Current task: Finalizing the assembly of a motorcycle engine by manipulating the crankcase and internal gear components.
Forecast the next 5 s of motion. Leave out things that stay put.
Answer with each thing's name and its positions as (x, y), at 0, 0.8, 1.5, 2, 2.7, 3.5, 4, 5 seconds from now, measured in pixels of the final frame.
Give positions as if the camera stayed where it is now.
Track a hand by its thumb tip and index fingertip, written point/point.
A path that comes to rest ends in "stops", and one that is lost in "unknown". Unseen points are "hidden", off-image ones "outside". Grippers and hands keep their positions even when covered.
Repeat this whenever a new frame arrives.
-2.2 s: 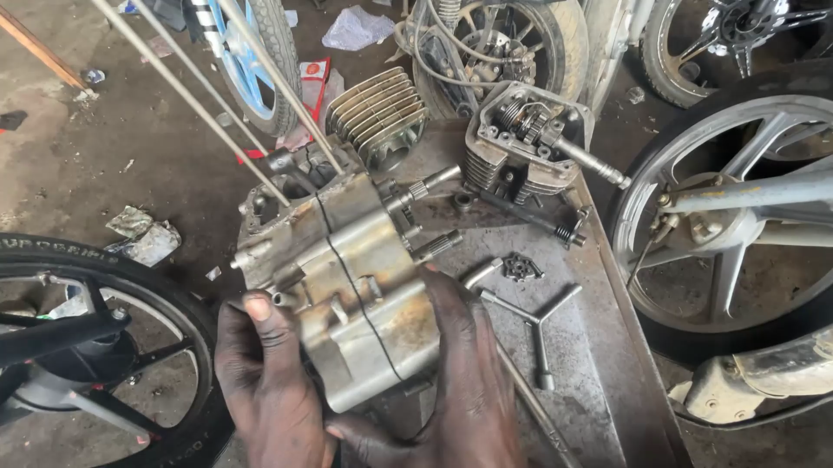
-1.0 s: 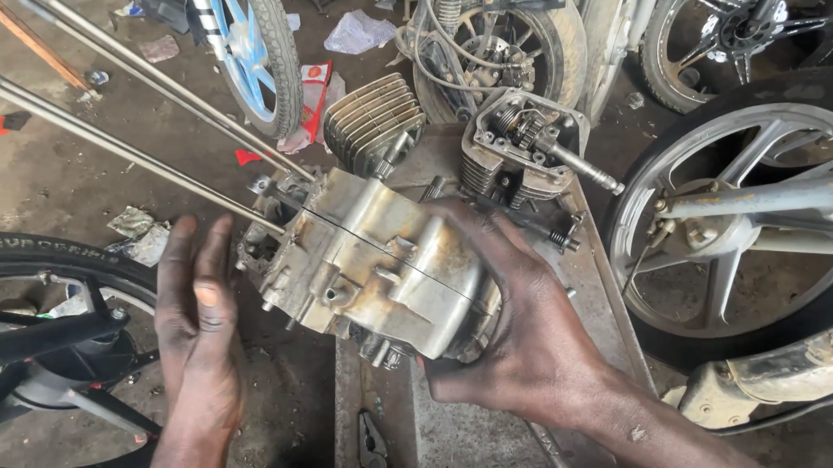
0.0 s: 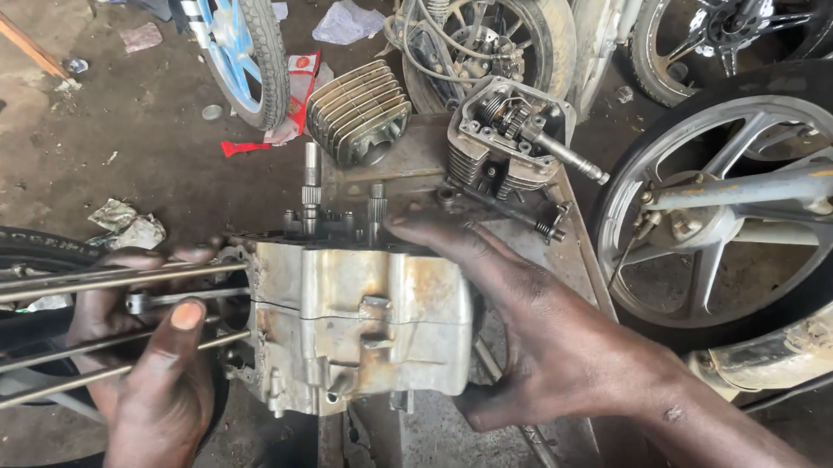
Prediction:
silver engine crankcase with long studs: (354, 319) (341, 308) (325, 273) (318, 272) (310, 267) (312, 267) (305, 267) (313, 267)
Y-shaped socket wrench: (546, 280) (546, 280) (546, 280) (530, 323) (561, 314) (500, 283) (475, 280) (482, 279)
left hand: (190, 311)/(149, 265) (160, 339)/(77, 322) (172, 326)/(141, 243) (157, 255)/(147, 254) (140, 223)/(103, 229) (163, 244)/(103, 253) (174, 251)/(138, 234) (181, 253)/(155, 247)
right hand: (468, 410)/(404, 224) (450, 337)/(451, 202) (472, 241)/(447, 236) (527, 326)/(516, 312) (536, 320)/(545, 331) (485, 263)/(478, 275) (463, 289)/(445, 305) (477, 290)/(477, 306)

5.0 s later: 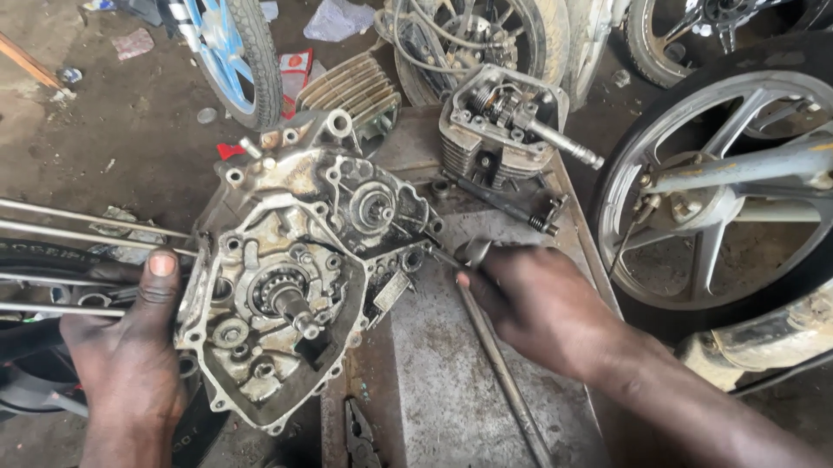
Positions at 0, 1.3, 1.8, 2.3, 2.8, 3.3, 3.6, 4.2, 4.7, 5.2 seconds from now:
silver engine crankcase with long studs: (302, 264) (293, 262) (292, 264) (294, 263) (294, 264) (294, 267) (293, 267) (291, 265) (283, 259) (297, 261)
Y-shaped socket wrench: (466, 266) (472, 267) (476, 264) (479, 263) (475, 256) (483, 264) (478, 260) (473, 266) (463, 268) (474, 254)
left hand: (165, 254)/(140, 250) (153, 253)/(129, 274) (153, 254)/(134, 275) (157, 251)/(125, 246) (158, 253)/(136, 256) (158, 256)/(142, 263) (157, 255)/(140, 261) (155, 253)/(134, 253) (138, 256)/(91, 281) (135, 270)/(100, 267)
right hand: (467, 279)/(468, 295) (464, 260)/(462, 300) (482, 252)/(466, 269) (477, 271)/(462, 277) (479, 250)/(464, 269) (474, 255)/(482, 298) (482, 257)/(478, 257) (474, 261)/(462, 281) (456, 282)/(470, 313) (477, 249)/(480, 250)

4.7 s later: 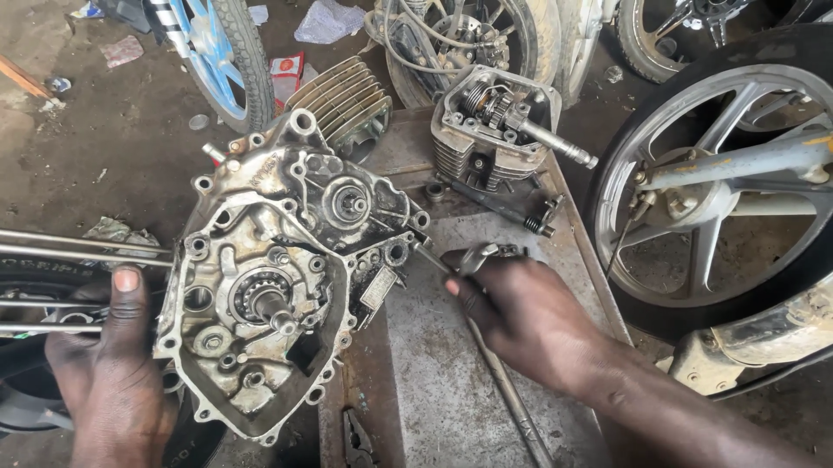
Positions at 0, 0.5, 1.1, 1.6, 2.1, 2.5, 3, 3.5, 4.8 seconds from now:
silver engine crankcase with long studs: (277, 268) (291, 270) (291, 274) (295, 272) (290, 273) (295, 270) stops
Y-shaped socket wrench: (459, 273) (470, 258) (467, 267) (463, 265) (469, 257) (462, 265) (474, 257) (471, 265) (468, 266)
left hand: (128, 269)/(82, 295) (125, 284)/(90, 282) (130, 285)/(122, 305) (141, 283)/(124, 309) (135, 280)/(114, 291) (142, 280)/(132, 310) (140, 283)/(125, 308) (144, 285)/(108, 303) (146, 285)/(126, 315)
right hand: (453, 287)/(467, 318) (473, 252)/(476, 254) (461, 256)/(456, 307) (461, 275)/(451, 283) (471, 251)/(472, 251) (458, 276)/(474, 301) (474, 246)/(472, 255) (467, 260)/(469, 297) (464, 261)/(464, 306)

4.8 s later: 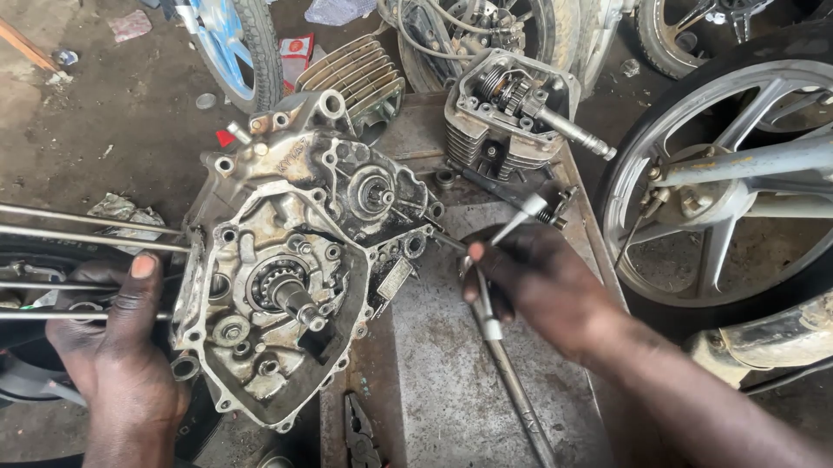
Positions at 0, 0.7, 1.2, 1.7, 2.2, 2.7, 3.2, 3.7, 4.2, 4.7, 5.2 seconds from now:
left hand: (150, 260)/(130, 290) (153, 262)/(138, 289) (150, 262)/(120, 285) (147, 262)/(119, 289) (152, 263)/(121, 286) (150, 267)/(132, 296) (145, 263)/(115, 281) (142, 263)/(111, 280) (145, 265)/(117, 285) (145, 265)/(122, 282) (146, 268)/(126, 293)
right hand: (474, 250)/(471, 296) (483, 248)/(494, 249) (479, 249)/(493, 288) (470, 268)/(482, 310) (488, 237)/(486, 248) (480, 237)/(482, 302) (466, 251)/(455, 294) (479, 231)/(472, 281) (475, 260)/(481, 269) (490, 236)/(473, 262) (482, 249)/(485, 289)

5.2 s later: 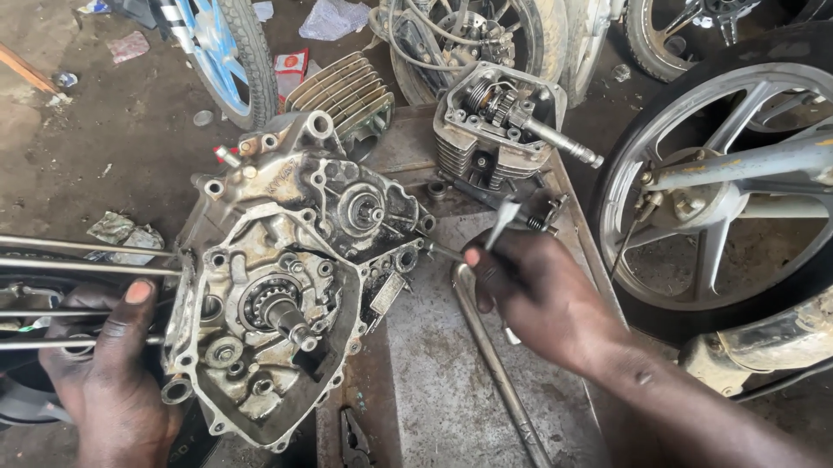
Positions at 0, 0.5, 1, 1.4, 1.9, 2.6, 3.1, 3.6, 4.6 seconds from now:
left hand: (139, 289)/(119, 314) (140, 286)/(119, 308) (145, 286)/(128, 314) (142, 286)/(127, 316) (144, 286)/(130, 319) (145, 287)/(128, 313) (139, 286)/(108, 308) (140, 285)/(116, 297) (142, 285)/(124, 307)
right hand: (473, 260)/(477, 299) (471, 253)/(464, 276) (478, 251)/(469, 271) (476, 282)/(456, 275) (475, 247)/(458, 270) (479, 252)/(464, 273) (466, 271)/(469, 277) (483, 246)/(479, 256) (482, 244)/(482, 258)

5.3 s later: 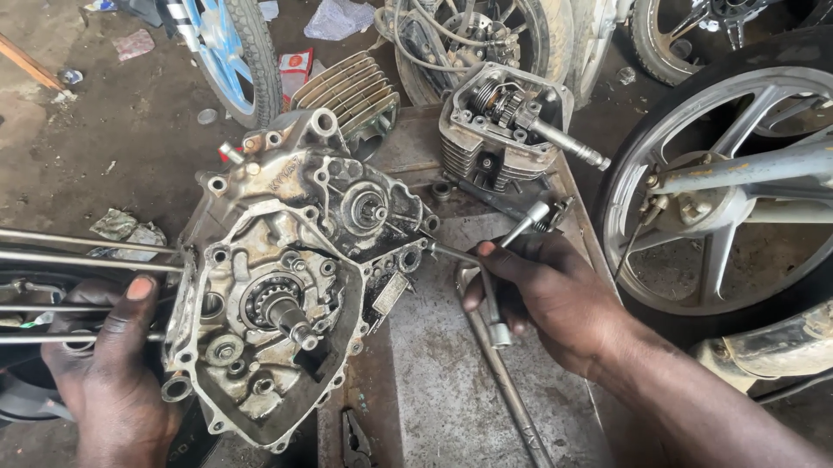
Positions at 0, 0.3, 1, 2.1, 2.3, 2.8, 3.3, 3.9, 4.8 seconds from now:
Y-shaped socket wrench: (485, 263) (479, 265) (486, 265) (477, 270) (479, 268) (477, 270) (484, 270) (473, 277) (476, 273)
left hand: (141, 283)/(107, 302) (142, 285)/(106, 301) (145, 285)/(128, 312) (145, 283)/(130, 312) (144, 283)/(116, 307) (144, 285)/(127, 310) (147, 286)/(126, 314) (146, 286)/(115, 308) (145, 286)/(122, 313)
right hand: (478, 251)/(482, 283) (480, 257)/(473, 276) (488, 255)/(480, 272) (473, 275)/(471, 314) (485, 278)/(470, 282) (475, 264)/(474, 274) (473, 265)/(477, 313) (509, 295)/(455, 271) (476, 282)/(456, 273)

